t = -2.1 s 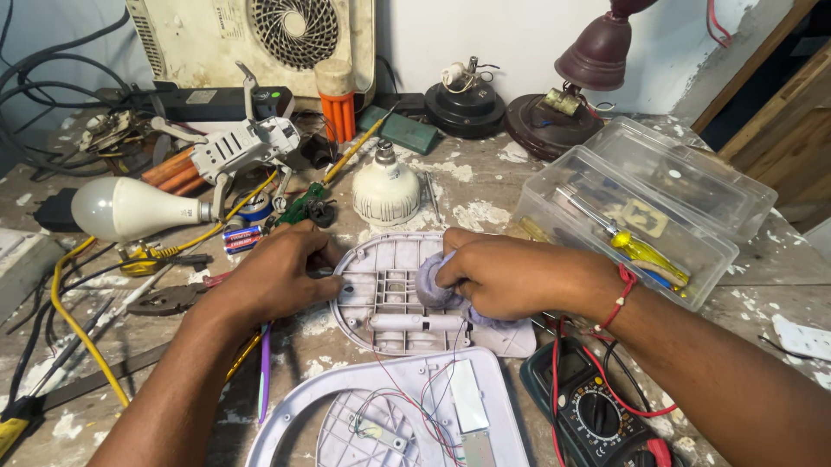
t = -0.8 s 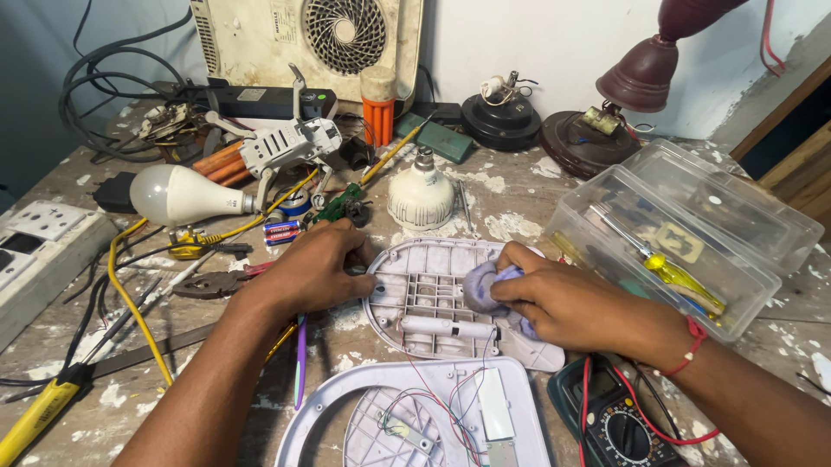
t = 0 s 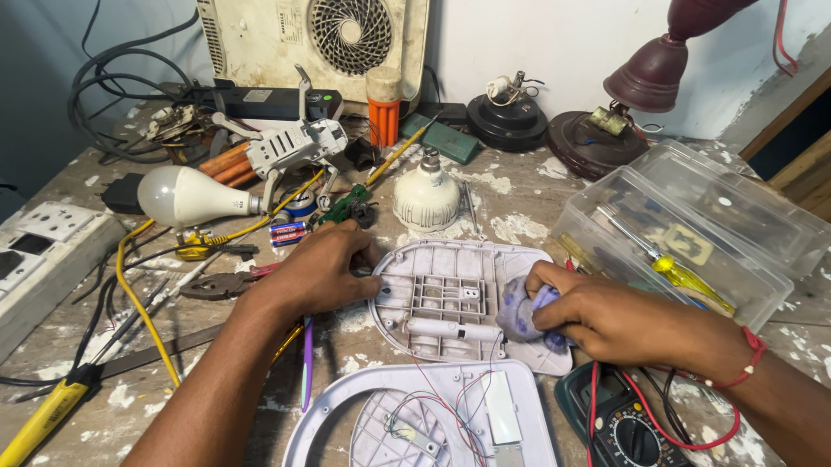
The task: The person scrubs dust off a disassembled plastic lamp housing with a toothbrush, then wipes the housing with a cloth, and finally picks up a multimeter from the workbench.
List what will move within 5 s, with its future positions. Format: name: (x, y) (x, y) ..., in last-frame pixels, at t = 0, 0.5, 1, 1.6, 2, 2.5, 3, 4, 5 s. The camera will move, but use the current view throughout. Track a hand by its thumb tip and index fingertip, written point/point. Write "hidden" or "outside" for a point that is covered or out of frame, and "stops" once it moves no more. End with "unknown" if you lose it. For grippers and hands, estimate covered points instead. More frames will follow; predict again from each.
purple dotted cloth: (527, 310) (542, 325) (524, 325) (529, 318) (538, 330) (506, 266) (519, 272) (497, 247) (483, 224)
right hand: (576, 334)/(533, 332) (593, 347)/(556, 347) (561, 351)/(530, 350) (570, 346)/(531, 336) (587, 353)/(549, 356) (545, 295)/(508, 283) (549, 300)/(519, 290) (508, 284)/(486, 261) (495, 248)/(475, 233)

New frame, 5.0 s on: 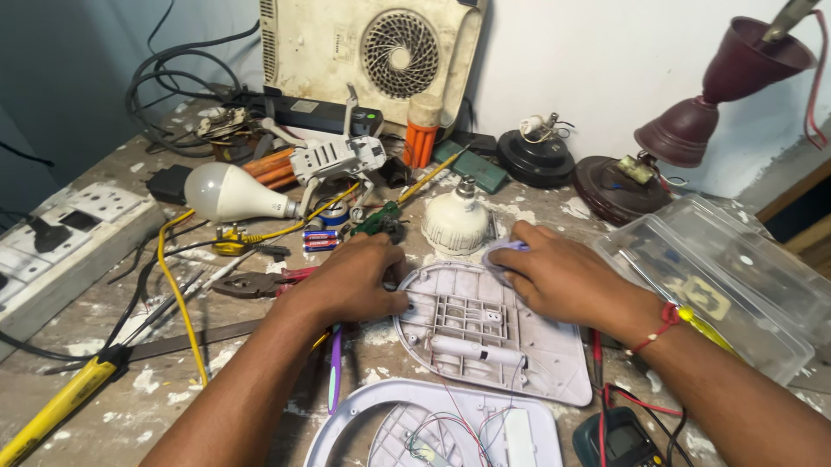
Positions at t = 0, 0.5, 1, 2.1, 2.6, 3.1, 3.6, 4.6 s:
purple dotted cloth: (504, 256) (513, 239) (446, 256) (473, 271) (496, 275) (504, 280) (545, 276) (541, 280)
left hand: (401, 305)/(395, 281) (414, 293)/(397, 276) (414, 297)/(401, 282) (410, 295)/(399, 282) stops
right hand: (513, 280)/(494, 263) (530, 268)/(503, 245) (461, 277)/(434, 272) (495, 299)/(463, 281) (515, 304)/(485, 286) (531, 308)/(503, 292) (569, 297)/(543, 281) (564, 309)/(545, 291)

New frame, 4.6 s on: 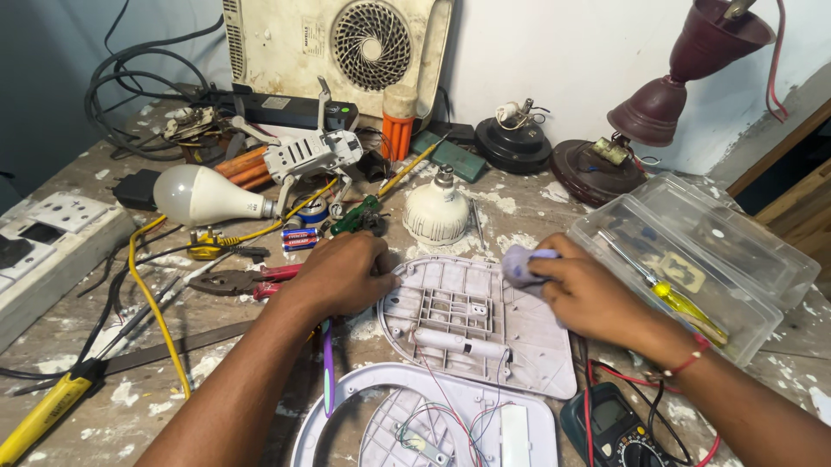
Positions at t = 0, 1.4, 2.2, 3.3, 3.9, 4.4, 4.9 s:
purple dotted cloth: (525, 265) (513, 291) (559, 193) (548, 238) stops
dark green multimeter with leads: (615, 433) (615, 433) (615, 433) (600, 415) (643, 419) (737, 410) outside
left hand: (392, 285)/(381, 276) (388, 284)/(377, 278) (398, 280)/(382, 271) (395, 269)/(389, 245) (400, 280)/(396, 254) (437, 283)/(435, 262) (484, 294)/(484, 271)
right hand: (548, 292)/(529, 275) (534, 310)/(510, 309) (581, 216)/(586, 188) (573, 430)/(596, 345) (602, 425)/(621, 326) (711, 417)/(706, 317) outside

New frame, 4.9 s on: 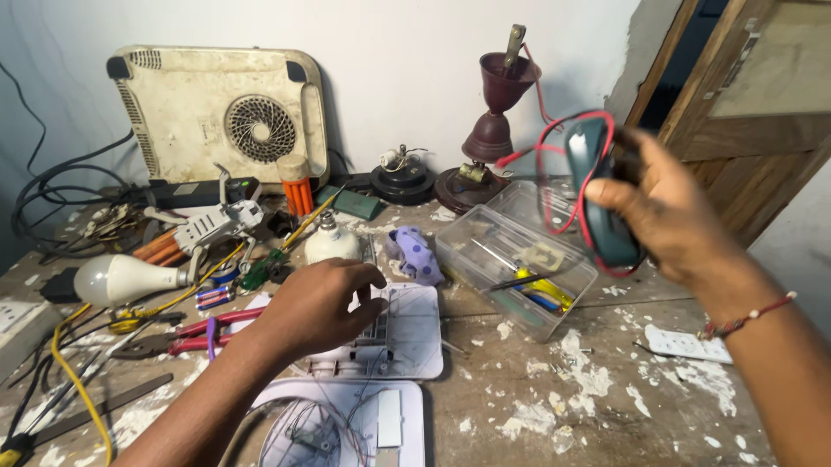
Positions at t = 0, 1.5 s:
dark green multimeter with leads: (602, 192) (618, 304)
left hand: (377, 308)/(376, 290) (477, 267)/(464, 258)
right hand: (597, 186)/(598, 135) (592, 306)/(636, 259)

